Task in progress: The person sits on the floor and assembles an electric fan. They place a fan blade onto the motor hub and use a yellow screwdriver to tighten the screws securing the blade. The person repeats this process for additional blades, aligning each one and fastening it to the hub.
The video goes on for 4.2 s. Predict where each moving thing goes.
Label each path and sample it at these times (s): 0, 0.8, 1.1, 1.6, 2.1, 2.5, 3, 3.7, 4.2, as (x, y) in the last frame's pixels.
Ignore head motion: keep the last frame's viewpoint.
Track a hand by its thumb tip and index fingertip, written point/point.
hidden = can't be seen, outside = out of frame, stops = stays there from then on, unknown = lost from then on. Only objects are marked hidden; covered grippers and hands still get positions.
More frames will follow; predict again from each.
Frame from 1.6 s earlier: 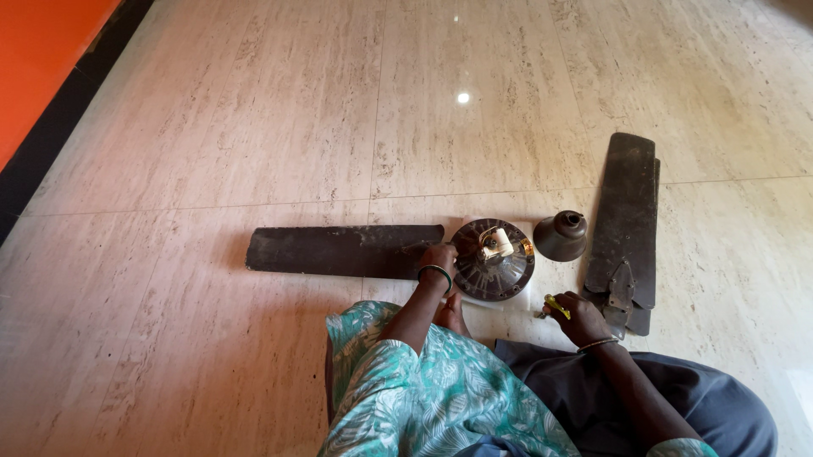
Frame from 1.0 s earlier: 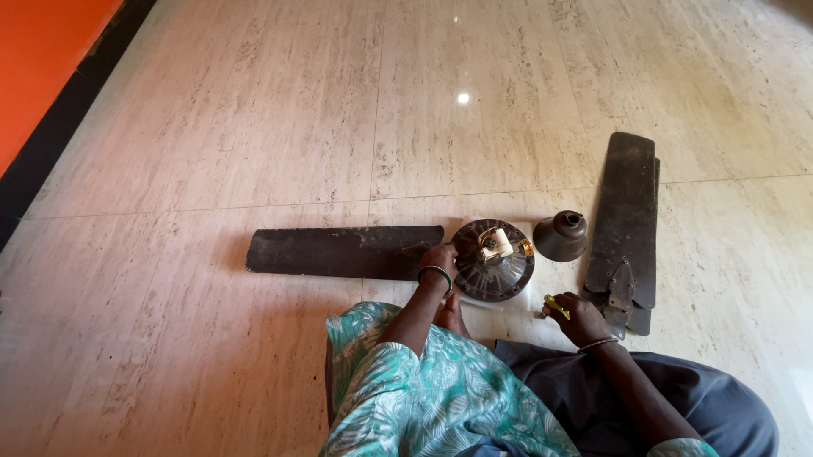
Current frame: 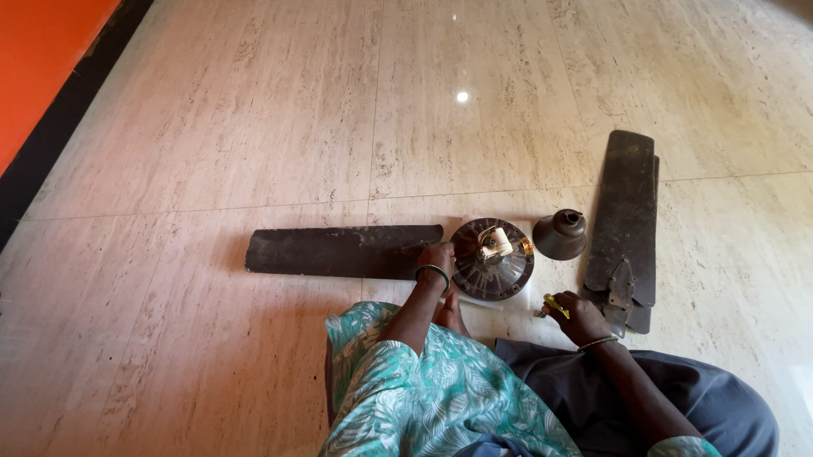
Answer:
right hand: (546, 309)/(550, 302) (547, 310)/(548, 300) (546, 305)/(551, 292) (541, 307)/(543, 288) (541, 310)/(542, 290) (542, 311)/(543, 292) (541, 311)/(542, 292) (541, 309)/(542, 286) (542, 310)/(543, 285)

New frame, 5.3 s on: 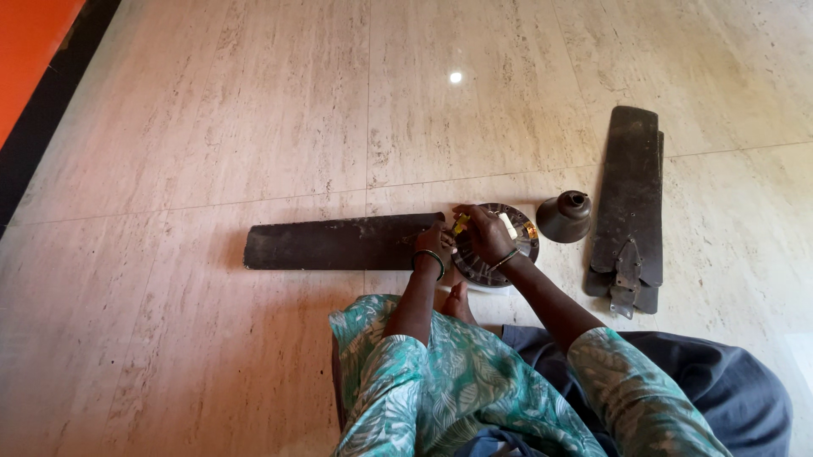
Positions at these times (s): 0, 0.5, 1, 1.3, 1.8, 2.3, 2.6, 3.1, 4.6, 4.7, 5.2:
yellow screwdriver: (459, 226) (460, 229) (453, 233) (452, 232) (452, 234) (452, 234) (454, 234) (452, 239) stops
right hand: (465, 223)/(458, 209) (466, 227)/(459, 212) (456, 231)/(448, 218) (455, 233)/(449, 221) (455, 231)/(450, 219) (456, 232)/(448, 218) (457, 231)/(447, 214) (456, 235)/(451, 225) (454, 238)/(446, 227) (456, 238)/(444, 223) (453, 240)/(449, 229)

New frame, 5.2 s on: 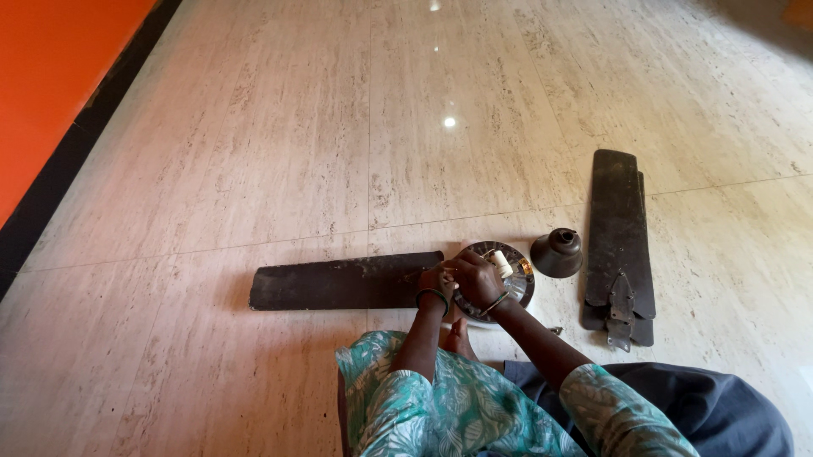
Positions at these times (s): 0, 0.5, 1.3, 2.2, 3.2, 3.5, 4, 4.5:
yellow screwdriver: (448, 273) (488, 277) (527, 325) (519, 316) (459, 263) (456, 264) stops
right hand: (451, 273)/(447, 262) (497, 272)/(499, 261) (535, 321)/(537, 309) (527, 311)/(530, 295) (463, 257)/(461, 242) (464, 261)/(458, 247) (456, 266)/(451, 253) (454, 267)/(448, 252)

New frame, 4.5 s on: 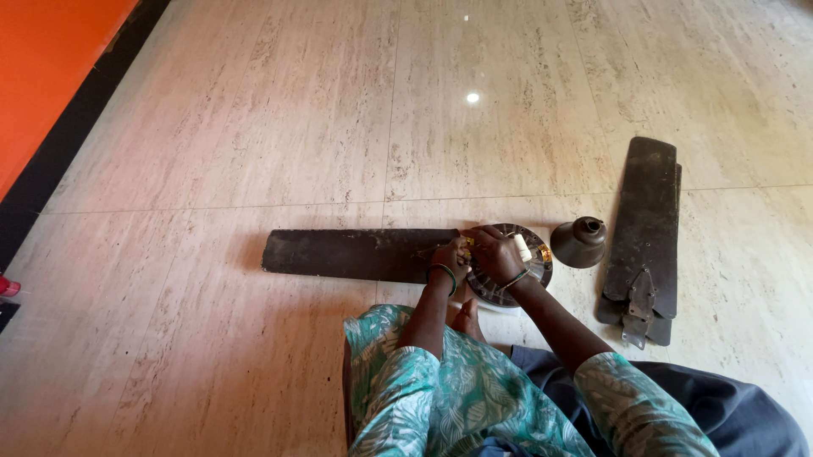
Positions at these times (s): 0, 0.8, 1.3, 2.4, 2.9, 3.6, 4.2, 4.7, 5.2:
yellow screwdriver: (469, 242) (463, 254) (465, 252) (523, 320) (519, 330) (515, 334) (515, 333) (518, 334) (496, 262)
left hand: (467, 265)/(465, 241) (468, 269)/(465, 257) (467, 269)/(466, 253) (462, 258)/(458, 240) (462, 261)/(468, 250) (463, 265)/(465, 254) (465, 267)/(466, 257) stops
right hand: (470, 247)/(465, 231) (463, 251)/(457, 237) (465, 249)/(464, 238) (538, 316)/(542, 302) (526, 324)/(529, 311) (521, 326)/(524, 314) (521, 326)/(524, 314) (523, 330)/(524, 317) (499, 263)/(498, 247)

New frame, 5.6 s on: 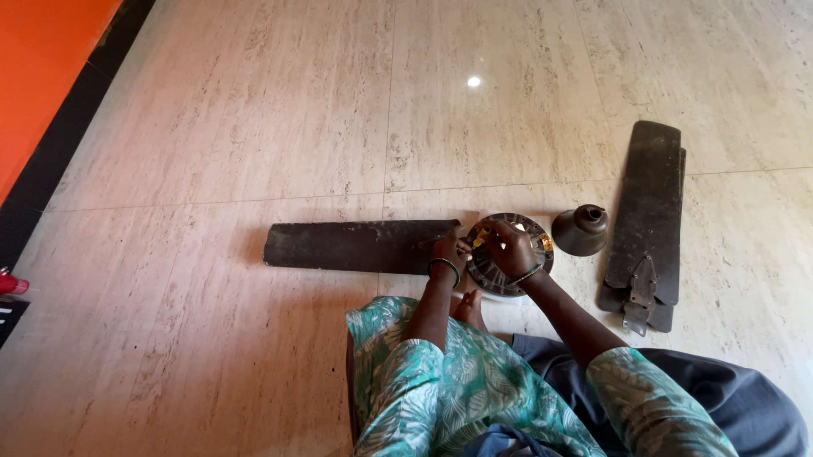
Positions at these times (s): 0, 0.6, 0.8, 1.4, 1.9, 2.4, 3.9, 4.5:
yellow screwdriver: (479, 240) (474, 238) (475, 236) (467, 244) (477, 245) (511, 327) (484, 245) (483, 243)
left hand: (467, 254)/(464, 228) (468, 254)/(463, 228) (467, 253)/(464, 230) (463, 253)/(465, 235) (469, 257)/(476, 247) (466, 258)/(464, 254) (463, 258)/(464, 245) (475, 260)/(469, 248)
right hand: (484, 235)/(480, 221) (477, 235)/(479, 221) (478, 235)/(480, 221) (468, 241)/(465, 231) (484, 238)/(481, 227) (519, 323)/(521, 309) (486, 244)/(486, 229) (488, 239)/(490, 225)

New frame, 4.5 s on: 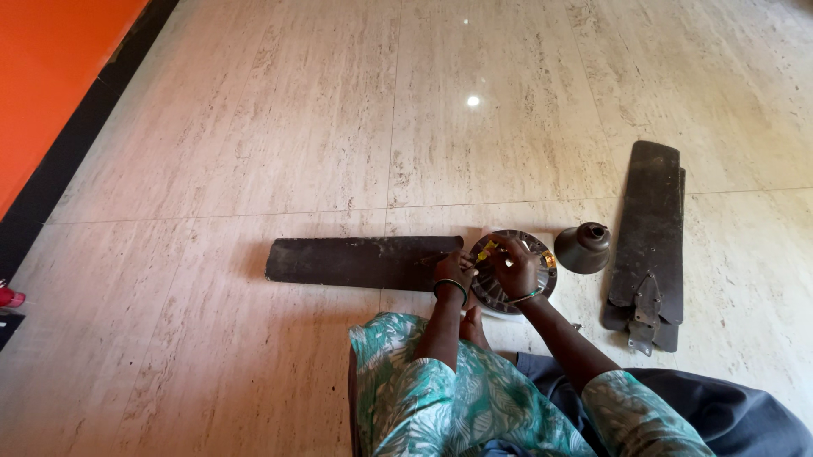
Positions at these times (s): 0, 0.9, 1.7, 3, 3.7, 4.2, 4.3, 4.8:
yellow screwdriver: (484, 254) (482, 255) (482, 257) (474, 250) (473, 242) stops
left hand: (475, 271)/(469, 259) (474, 274)/(468, 263) (465, 274)/(468, 263) (470, 267)/(467, 255) (466, 258)/(469, 246) stops
right hand: (489, 250)/(491, 236) (487, 255)/(486, 241) (490, 255)/(484, 243) (478, 253)/(472, 239) (479, 242)/(472, 229) (480, 241)/(476, 226) (480, 241)/(477, 226) (475, 243)/(470, 230)

